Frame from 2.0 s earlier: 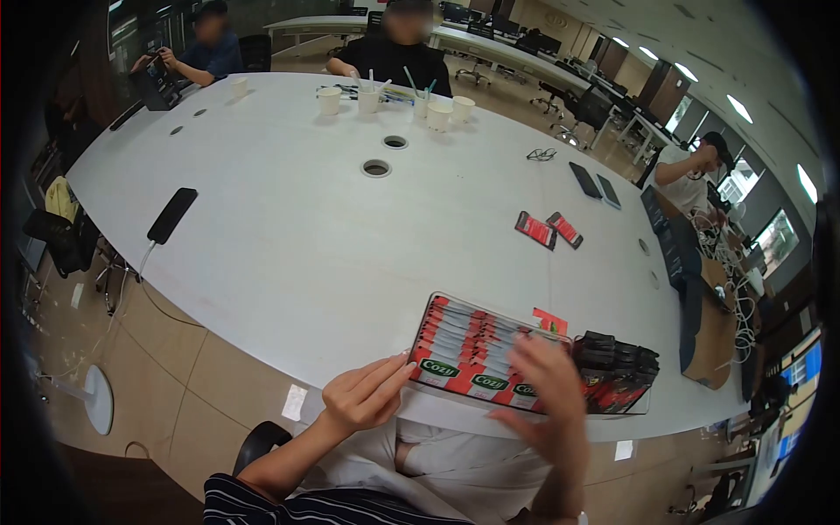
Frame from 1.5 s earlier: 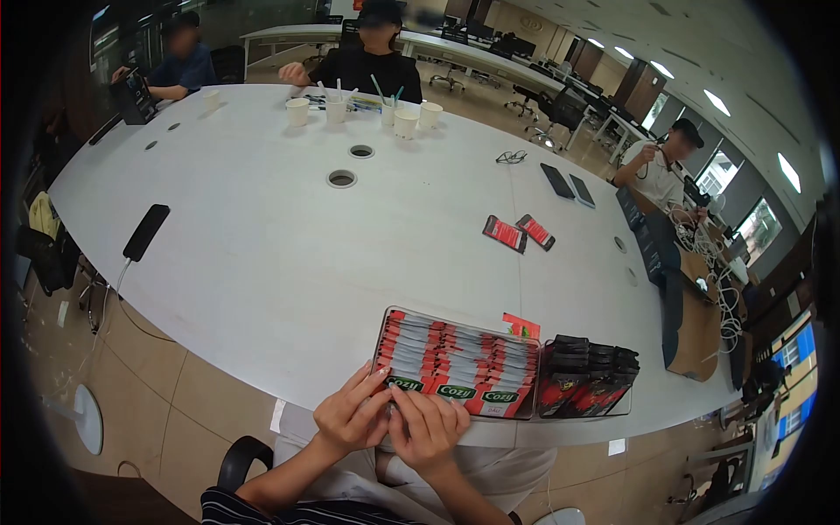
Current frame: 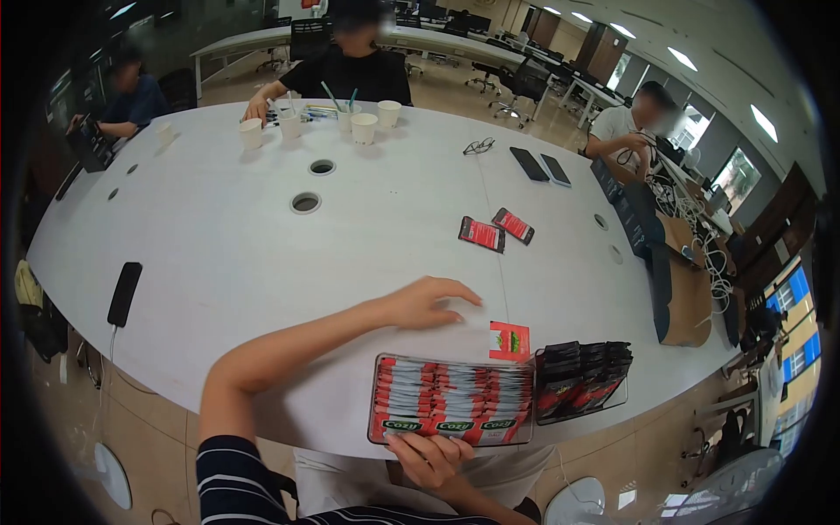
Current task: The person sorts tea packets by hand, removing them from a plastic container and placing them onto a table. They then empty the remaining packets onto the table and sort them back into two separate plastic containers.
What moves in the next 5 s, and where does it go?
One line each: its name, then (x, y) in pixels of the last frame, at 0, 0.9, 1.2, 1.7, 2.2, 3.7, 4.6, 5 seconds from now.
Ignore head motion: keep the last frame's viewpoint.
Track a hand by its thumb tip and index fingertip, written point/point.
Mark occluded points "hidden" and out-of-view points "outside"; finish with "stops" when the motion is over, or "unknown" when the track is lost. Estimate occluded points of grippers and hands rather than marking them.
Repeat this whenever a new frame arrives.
left hand: (458, 320)/(480, 304) (495, 349)/(502, 338) (500, 332)/(521, 327) (511, 322)/(512, 313) (506, 286)/(519, 278) (183, 480)/(145, 381) (284, 492)/(286, 447) (343, 482)/(353, 443)
right hand: (391, 446)/(390, 437) (393, 454)/(388, 442) (390, 453)/(391, 442) (391, 453)/(387, 438) (393, 450)/(388, 437) (232, 395)/(215, 360) (263, 486)/(233, 438) (294, 466)/(302, 456)

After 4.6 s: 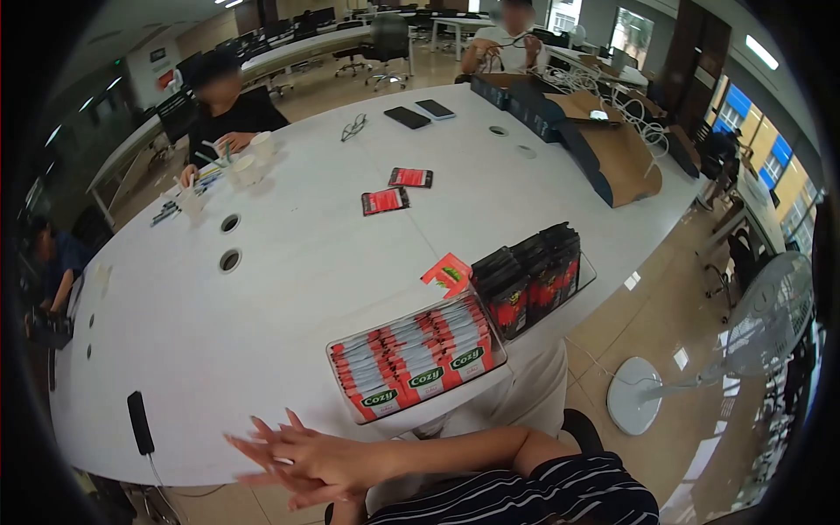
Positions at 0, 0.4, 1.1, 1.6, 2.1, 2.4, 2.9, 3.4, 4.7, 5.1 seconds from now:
red Cozy tea packet: (448, 276) (448, 276) (448, 276) (446, 277) (438, 229) (431, 285) (469, 340) hidden hidden hidden
left hand: (317, 504)/(301, 466) (347, 471)/(345, 435) (294, 423)/(267, 386) (430, 284)/(443, 260) (420, 238)/(428, 224) (414, 288)/(419, 266) (431, 345)/(422, 324) unknown
right hand: (293, 505)/(249, 475) (310, 477)/(313, 466) (347, 471)/(321, 455) (428, 396)/(418, 380) (427, 397)/(423, 379) (440, 395)/(441, 365) (488, 348)/(485, 331) (472, 359)/(465, 341) (469, 362)/(410, 305) (455, 373)/(450, 354)

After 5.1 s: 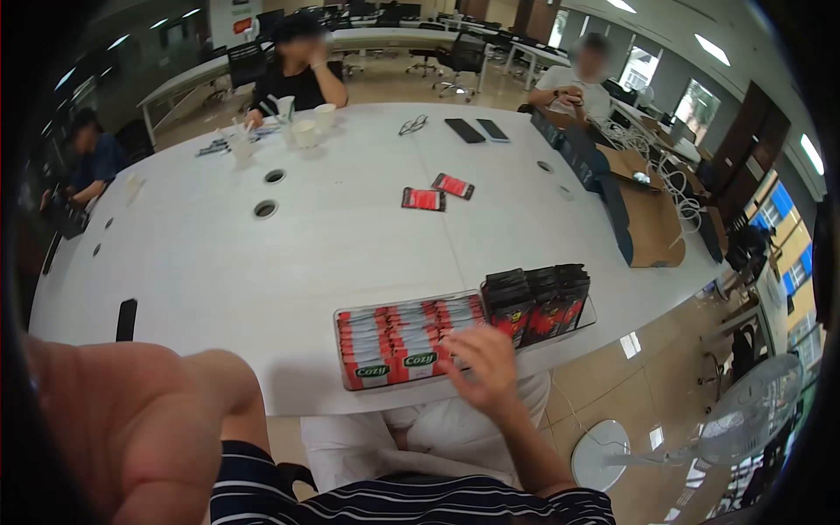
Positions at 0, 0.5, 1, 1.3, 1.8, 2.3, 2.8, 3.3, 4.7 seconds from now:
pair of black and red packets: (437, 193) (437, 193) (437, 193) (445, 190) (460, 186) (461, 197) (362, 246) (478, 374) (493, 390)
right hand: (446, 364)/(448, 343) (426, 378)/(432, 362) (425, 382)/(433, 365) (427, 384)/(434, 368) (428, 388)/(428, 370) (430, 386)/(429, 367) (434, 390)/(453, 372) (497, 371)/(512, 359) (573, 331)/(556, 250)

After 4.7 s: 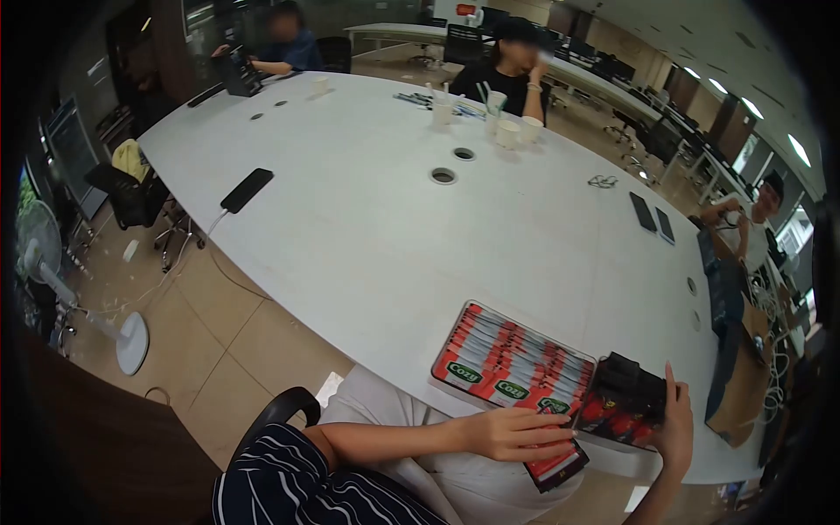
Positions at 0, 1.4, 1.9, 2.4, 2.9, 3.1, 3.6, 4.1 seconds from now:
pair of black and red packets: (551, 457) (545, 460) (631, 426) hidden hidden hidden hidden hidden
clear plastic container for Cozy tea packets: (513, 366) (513, 366) (513, 366) (513, 366) (513, 366) (513, 366) (509, 367) (444, 288)
left hand: (543, 439)/(566, 444) (531, 443)/(555, 435) (546, 434)/(562, 431) (543, 437)/(558, 435) (540, 437)/(558, 435) (506, 420)/(525, 419) (461, 401)/(467, 280) (413, 333)/(374, 245)
right hand: (636, 449)/(673, 365) (566, 455)/(565, 438) (637, 436)/(649, 426) (606, 418)/(634, 348) (594, 421)/(617, 356) (603, 421)/(635, 345) (637, 459)/(688, 388) (622, 452)/(689, 418)

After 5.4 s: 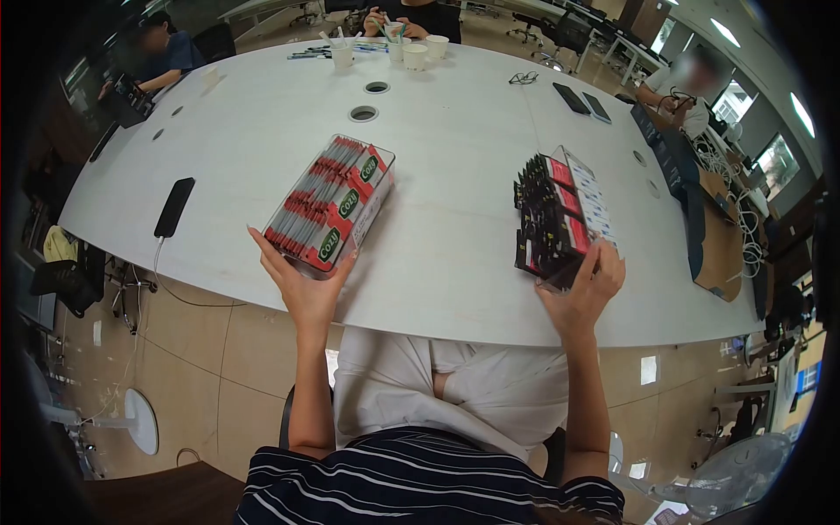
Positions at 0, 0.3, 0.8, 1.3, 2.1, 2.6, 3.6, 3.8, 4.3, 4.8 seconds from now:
clear plastic container for Cozy tea packets: (329, 206) (331, 206) (330, 205) (330, 204) (325, 207) (542, 166) (552, 164) (541, 156) (466, 132) (359, 122)
clear plastic container for black packets: (570, 218) (565, 207) (586, 200) (653, 192) (659, 270) (657, 273) (658, 267) stops
left hand: (352, 254)/(248, 230) (352, 256)/(252, 228) (352, 255)/(255, 225) (351, 260)/(253, 230) (348, 260)/(241, 239) (537, 218)/(538, 139) (532, 210)/(590, 188) (525, 203)/(579, 189) (436, 189)/(485, 191) (344, 171)/(351, 128)
right hand: (545, 276)/(591, 241) (540, 268)/(551, 231) (573, 251)/(565, 229) (644, 243)/(637, 227) (654, 299)/(696, 319) (647, 296)/(694, 314) (645, 293)/(686, 295) (645, 292)/(679, 289) (647, 292)/(673, 289) (647, 292)/(669, 290)

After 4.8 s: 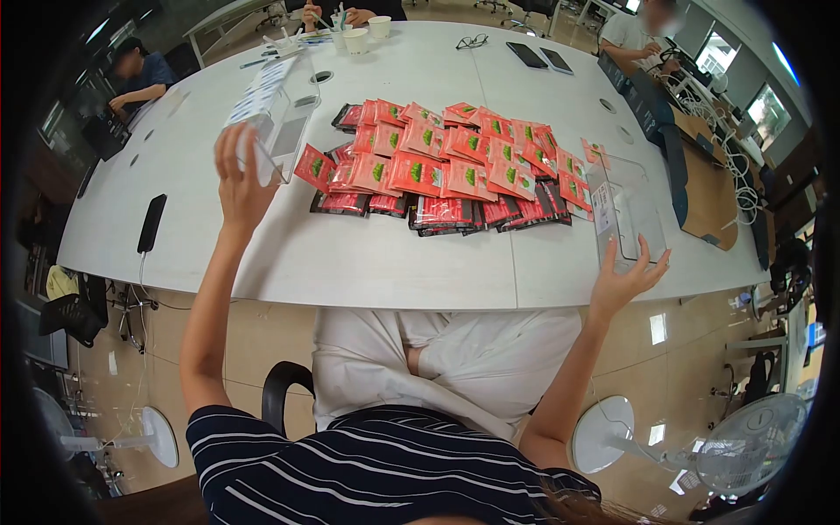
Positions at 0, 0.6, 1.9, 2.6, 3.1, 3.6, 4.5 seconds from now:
clear plastic container for Cozy tea packets: (272, 115) (229, 183) (236, 192) stops
handful of black and red packets: hidden hidden hidden (435, 157) (496, 106) (485, 139) hidden
handful of red tea packets: hidden hidden hidden (378, 157) (372, 139) (382, 161) (383, 169)
left hand: (270, 162)/(254, 123) (237, 210)/(170, 208) (394, 211)/(391, 152) (374, 169)/(381, 129) (360, 149)/(376, 115) (392, 183)/(387, 146) (398, 202)/(380, 149)
right hand: (615, 241)/(642, 236) (613, 241)/(640, 236) (439, 197)/(426, 172) (439, 175)/(441, 138) (496, 125)/(501, 97) (501, 157)/(487, 128) (482, 197)/(451, 150)

